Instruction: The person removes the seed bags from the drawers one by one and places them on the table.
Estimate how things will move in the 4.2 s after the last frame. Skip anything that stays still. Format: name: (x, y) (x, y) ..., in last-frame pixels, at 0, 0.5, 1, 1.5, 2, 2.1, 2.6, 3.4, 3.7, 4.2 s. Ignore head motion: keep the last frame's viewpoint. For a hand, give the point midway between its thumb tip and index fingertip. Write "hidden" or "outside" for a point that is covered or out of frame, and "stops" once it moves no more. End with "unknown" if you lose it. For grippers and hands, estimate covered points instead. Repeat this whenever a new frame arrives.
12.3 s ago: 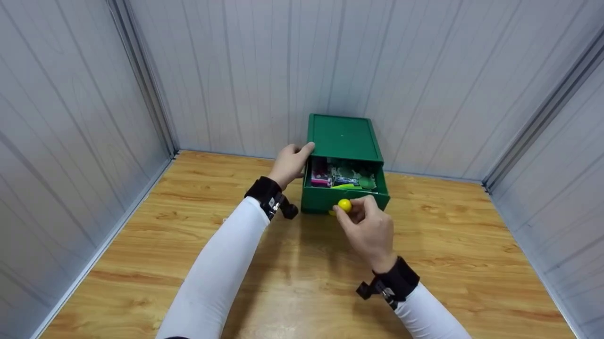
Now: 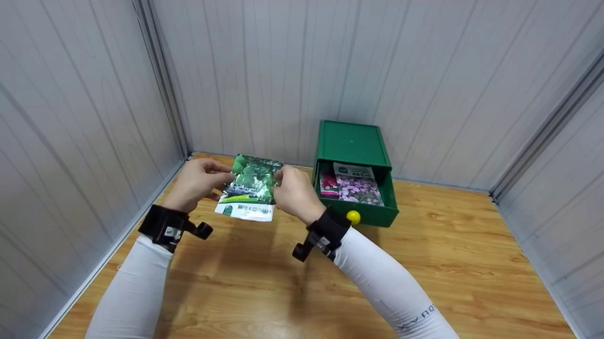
green seed bag: (250, 187) (244, 198) (239, 219) (235, 230) (231, 234) (231, 234) (221, 230) (214, 225) stops
left hand: (231, 174) (224, 184) (221, 205) (217, 216) (214, 221) (214, 220) (204, 218) (197, 213) stops
right hand: (271, 181) (264, 192) (257, 215) (252, 227) (249, 229) (248, 228) (237, 230) (225, 228) stops

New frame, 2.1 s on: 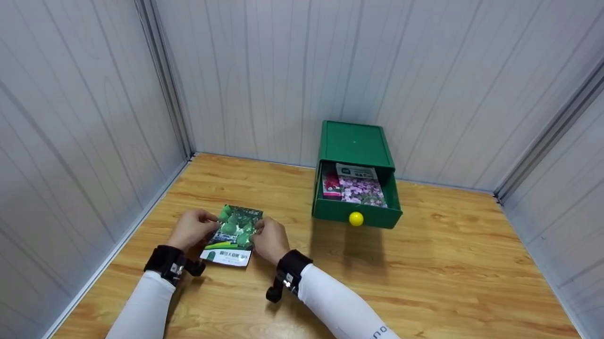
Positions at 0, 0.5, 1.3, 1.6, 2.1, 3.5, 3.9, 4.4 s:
green seed bag: (233, 235) (223, 232) (216, 226) (217, 223) stops
left hand: (216, 221) (206, 219) (199, 213) (198, 211) (198, 211) (202, 198) (225, 177) (240, 170)
right hand: (250, 229) (239, 231) (227, 229) (226, 229) (225, 229) (228, 218) (235, 191) (261, 171)

